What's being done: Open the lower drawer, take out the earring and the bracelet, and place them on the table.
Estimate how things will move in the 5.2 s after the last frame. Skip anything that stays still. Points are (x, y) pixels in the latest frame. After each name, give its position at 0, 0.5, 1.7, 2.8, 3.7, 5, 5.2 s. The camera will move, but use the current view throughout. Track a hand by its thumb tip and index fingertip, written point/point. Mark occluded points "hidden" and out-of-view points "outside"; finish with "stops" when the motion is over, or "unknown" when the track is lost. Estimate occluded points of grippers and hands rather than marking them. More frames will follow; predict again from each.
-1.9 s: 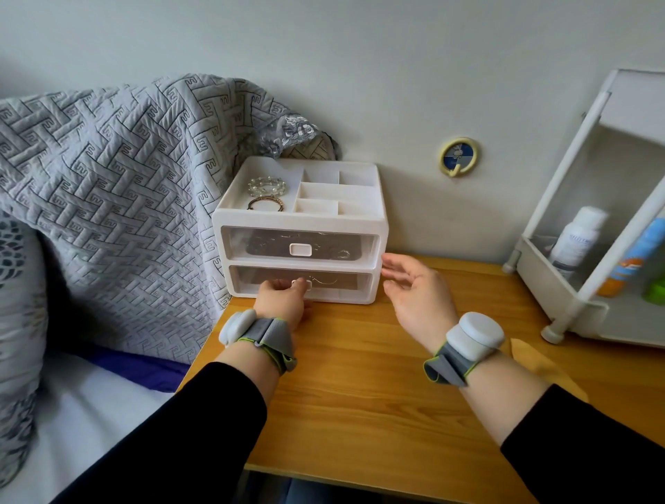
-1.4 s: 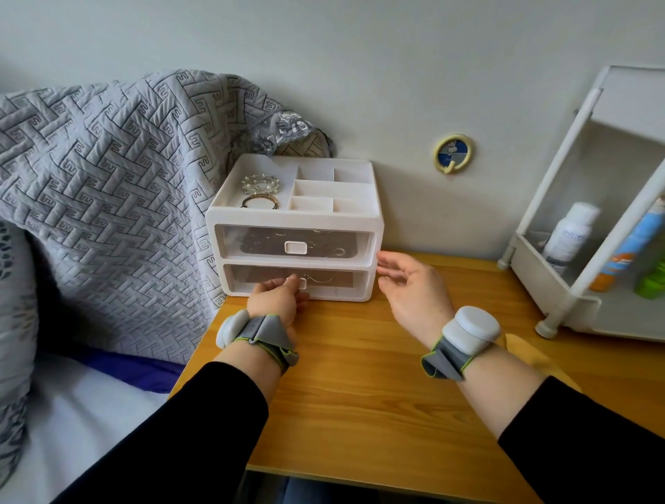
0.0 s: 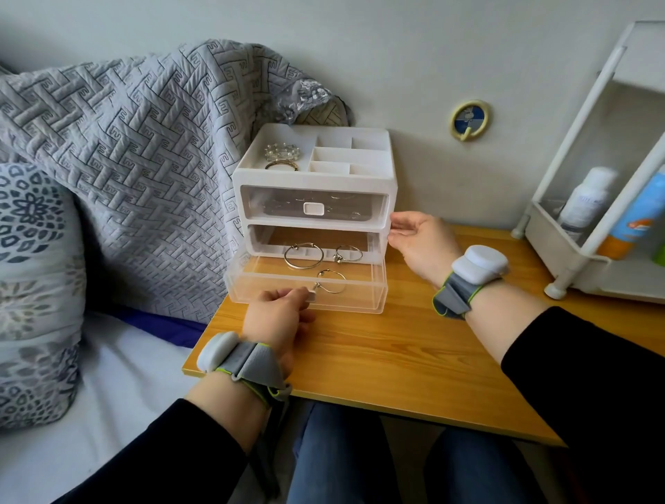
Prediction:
large silver bangle: (302, 257) (302, 257) (306, 255) (303, 251) (415, 214) (434, 273) (431, 271)
small silver bangle with bells: (330, 282) (330, 282) (331, 282) (333, 263) (450, 216) (472, 266) (474, 265)
left hand: (307, 286)/(301, 289) (296, 284)/(289, 293) (303, 262)/(306, 260) (299, 250)/(299, 254) (405, 204)/(408, 206) (414, 279)/(418, 279) (426, 262)/(425, 261)
right hand: (389, 234)/(389, 213) (386, 244)/(378, 232) (336, 278)/(332, 286) (336, 263)/(337, 265) (456, 221)/(454, 220) (480, 263)/(476, 267) (472, 252)/(468, 256)

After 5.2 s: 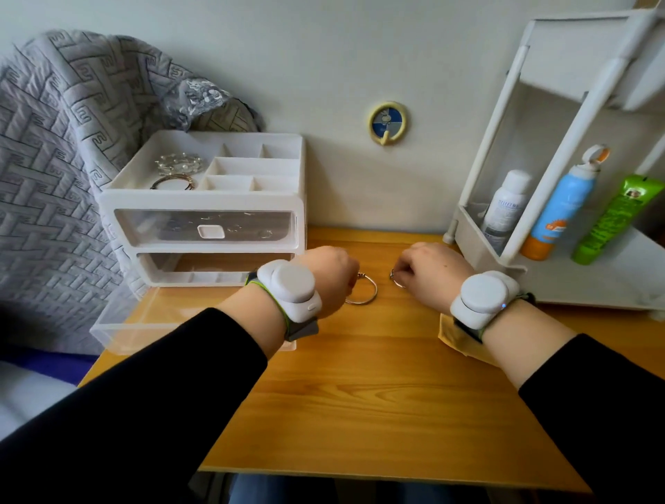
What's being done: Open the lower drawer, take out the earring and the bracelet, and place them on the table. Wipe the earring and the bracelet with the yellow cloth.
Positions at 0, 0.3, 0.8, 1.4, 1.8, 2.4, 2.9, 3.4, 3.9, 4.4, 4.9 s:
thin silver bangle with charms: (264, 276) (264, 277) (264, 278) (264, 286) (255, 285) (317, 258) (404, 272) (410, 276) (399, 268) stops
yellow cloth: (463, 340) (463, 340) (463, 340) (463, 340) (463, 340) (463, 340) (463, 340) (463, 340) (463, 340) (467, 344) (425, 325)
left hand: (347, 281)/(347, 280) (302, 273)/(299, 271) (231, 303)/(221, 301) (226, 305)/(214, 310) (226, 304)/(214, 309) (299, 270)/(286, 276) (400, 265)/(391, 242) (409, 261)/(409, 261) (396, 259)/(396, 259) (392, 256)/(393, 255) (390, 255)/(392, 256)
right hand: (395, 267)/(393, 271) (337, 257)/(336, 260) (261, 277)/(267, 283) (270, 288)/(270, 287) (260, 273)/(262, 280) (320, 246)/(319, 248) (412, 268)/(409, 267) (419, 269)/(416, 266) (445, 302)/(419, 302) (442, 326)/(430, 329) (419, 289)/(415, 289)

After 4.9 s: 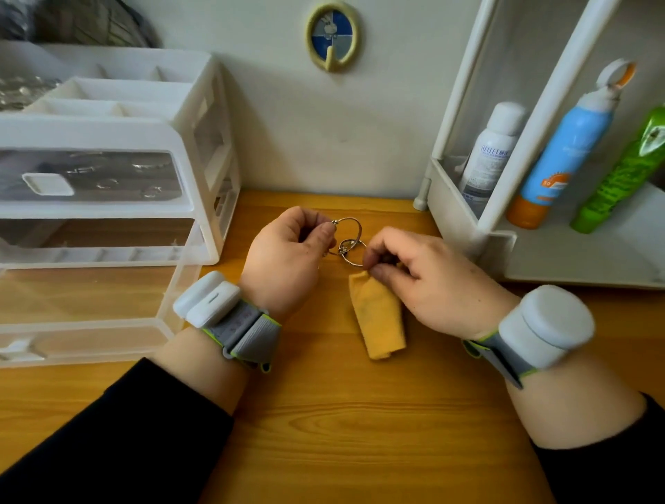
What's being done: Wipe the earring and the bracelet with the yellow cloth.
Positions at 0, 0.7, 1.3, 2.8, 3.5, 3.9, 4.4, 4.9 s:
thin silver bangle with charms: (344, 236) (352, 259) (350, 254) (355, 239) (352, 242) (346, 237) (348, 229) (350, 219)
yellow cloth: (377, 314) (371, 256) (369, 261) (375, 257) (372, 267) (367, 266) (368, 264) (362, 262)
left hand: (329, 220)/(334, 221) (348, 237)/(356, 241) (347, 232)/(354, 243) (343, 223)/(349, 233) (343, 221)/(348, 224) (330, 216)/(341, 232) stops
right hand: (367, 265)/(361, 265) (388, 213)/(382, 205) (357, 238)/(354, 223) (372, 223)/(365, 216) (366, 230)/(359, 223) (364, 230)/(356, 221) (367, 230)/(358, 222) (361, 236)/(352, 227)

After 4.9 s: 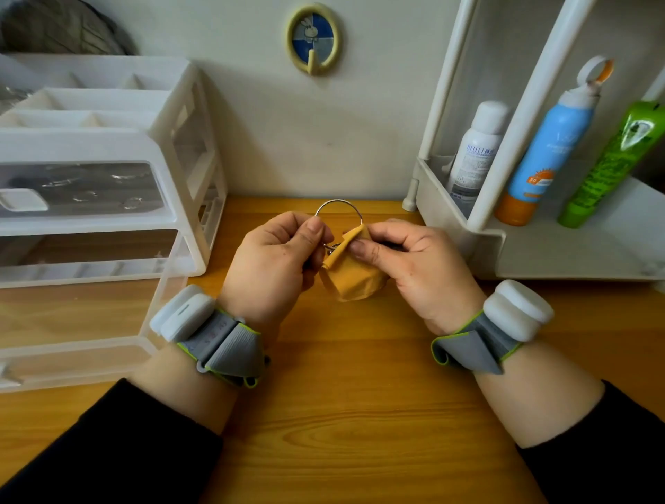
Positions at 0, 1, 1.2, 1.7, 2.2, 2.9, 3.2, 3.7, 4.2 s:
yellow cloth: (353, 266) (356, 272) (358, 273) (354, 264) (363, 252) (350, 241) (352, 258) (355, 264) (350, 254)
left hand: (316, 217)/(332, 241) (326, 222)/(336, 239) (321, 222)/(332, 239) (323, 225)/(336, 236) (330, 231)/(342, 244) (333, 231)/(344, 241) (335, 235)/(344, 248) (324, 225)/(330, 244) (333, 234)/(336, 250)
right hand: (351, 241)/(342, 231) (347, 247)/(341, 249) (350, 248)/(342, 249) (354, 238)/(340, 225) (362, 234)/(363, 209) (350, 254)/(333, 223) (349, 253)/(344, 232) (354, 250)/(348, 247) (352, 249)/(338, 243)

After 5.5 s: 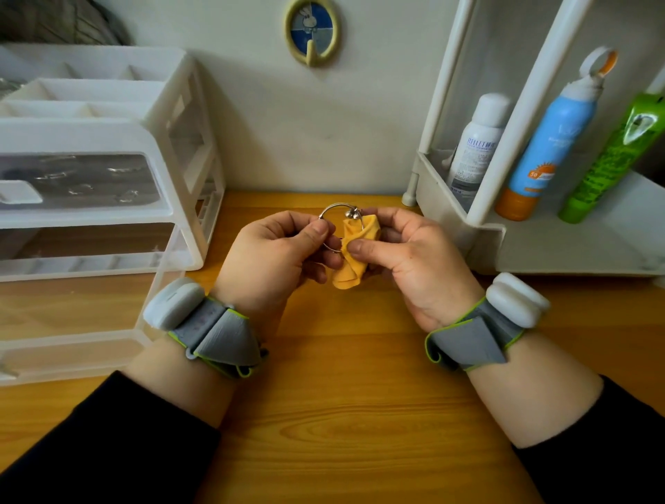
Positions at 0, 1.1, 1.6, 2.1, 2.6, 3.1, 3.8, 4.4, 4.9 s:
thin silver bangle with charms: (341, 228) (347, 225) (346, 234) (345, 224) (318, 211) (305, 210) (301, 225) hidden hidden
yellow cloth: (355, 251) (359, 248) (366, 247) (358, 247) (369, 239) (377, 256) (377, 260) (380, 258) (382, 258)
left hand: (324, 225)/(334, 231) (342, 238)/(335, 243) (332, 228)/(332, 223) (333, 229)/(331, 233) (307, 212)/(306, 211) (291, 199)/(292, 200) (287, 214)/(282, 213) (319, 215)/(308, 213) (343, 235)/(334, 232)
right hand: (346, 246)/(353, 210) (351, 242)/(353, 215) (356, 244)/(358, 210) (349, 240)/(353, 215) (357, 213)/(366, 208) (374, 238)/(365, 215) (373, 239)/(364, 218) (371, 233)/(366, 217) (371, 232)/(366, 215)

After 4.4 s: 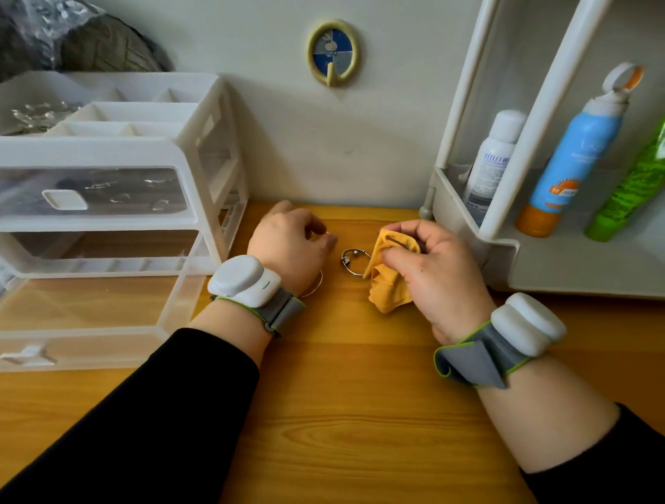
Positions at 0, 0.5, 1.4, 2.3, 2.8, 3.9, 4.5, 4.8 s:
small silver bangle with bells: (356, 262) (357, 266) (370, 245) (379, 249) (375, 240) (369, 248) (363, 232) (366, 248)
yellow cloth: (390, 270) (392, 270) (385, 253) (391, 262) (385, 251) (384, 258) (381, 247) (382, 256)
left hand: (334, 227)/(323, 224) (356, 246)/(348, 244) (361, 221)/(357, 229) (369, 229)/(376, 244) (366, 226)/(374, 230) (356, 231)/(367, 241) (351, 219)/(360, 222) (364, 223)/(371, 239)
right hand: (382, 245)/(377, 229) (382, 245)/(378, 228) (398, 207)/(379, 228) (385, 230)/(383, 222) (383, 226)/(382, 218) (379, 233)/(378, 220) (383, 227)/(383, 216) (378, 234)/(378, 221)

